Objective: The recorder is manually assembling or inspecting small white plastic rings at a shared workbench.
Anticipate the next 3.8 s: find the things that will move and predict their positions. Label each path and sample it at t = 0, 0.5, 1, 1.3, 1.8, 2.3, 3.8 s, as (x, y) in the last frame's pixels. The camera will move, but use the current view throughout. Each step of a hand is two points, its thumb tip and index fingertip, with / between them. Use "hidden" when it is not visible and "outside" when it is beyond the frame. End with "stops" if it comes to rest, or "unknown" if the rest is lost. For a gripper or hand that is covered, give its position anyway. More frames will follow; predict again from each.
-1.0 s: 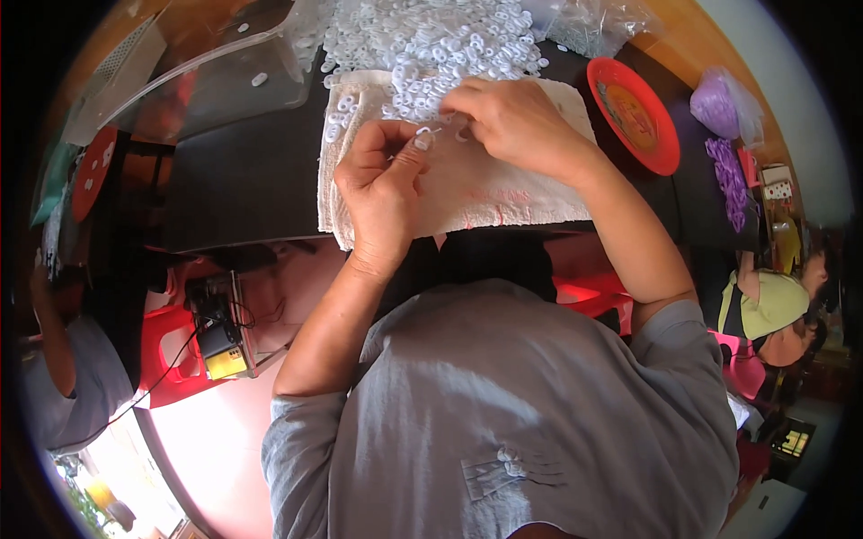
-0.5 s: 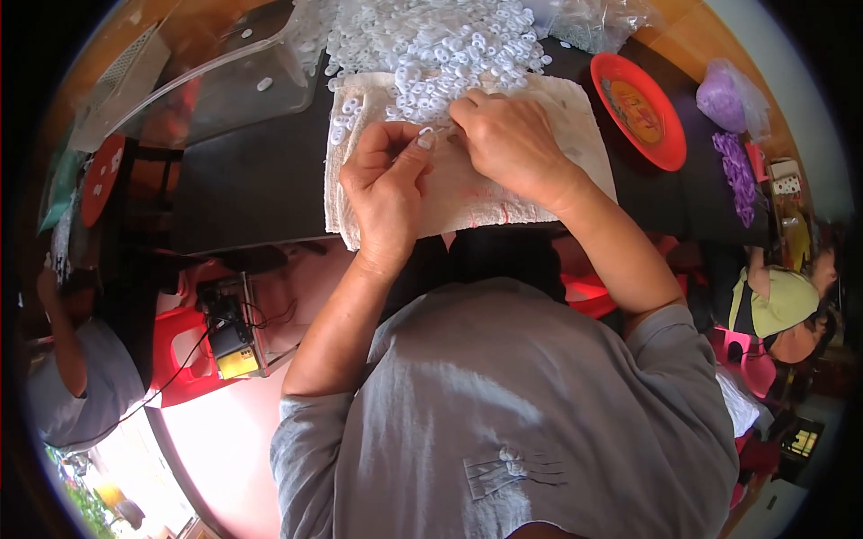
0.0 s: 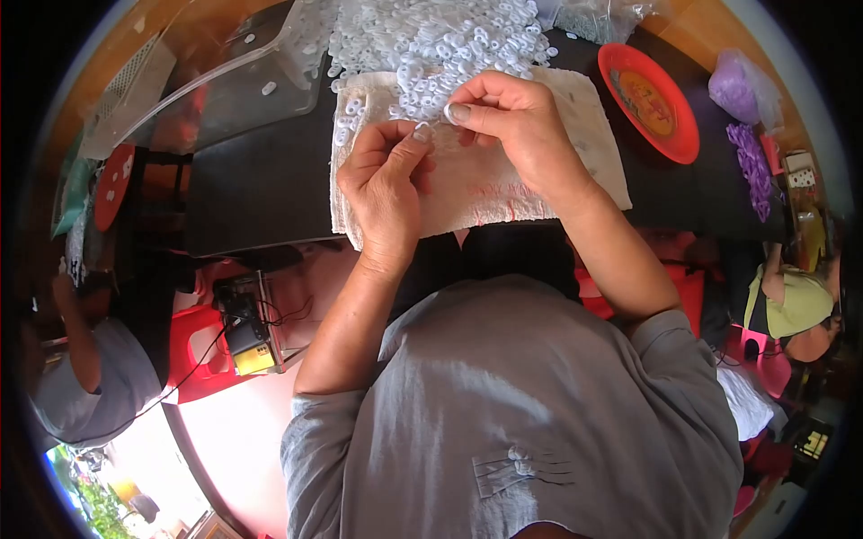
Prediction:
small white plastic ring: (422, 129) (423, 129) (421, 127) (425, 126) (423, 131) hidden (468, 157)
small white plastic ring: (449, 112) (441, 118) (431, 116) (432, 116) (431, 122) hidden (467, 154)
left hand: (419, 131)/(422, 135) (419, 132)/(423, 135) (416, 125)/(421, 128) (418, 126)/(421, 129) (423, 134)/(421, 137) (401, 121)/(405, 120) (477, 173)/(469, 150)
right hand: (455, 113)/(451, 111) (449, 117)/(442, 114) (444, 116)/(434, 114) (445, 116)/(435, 116) (441, 120)/(436, 126) (448, 121)/(448, 127) (474, 141)/(481, 162)

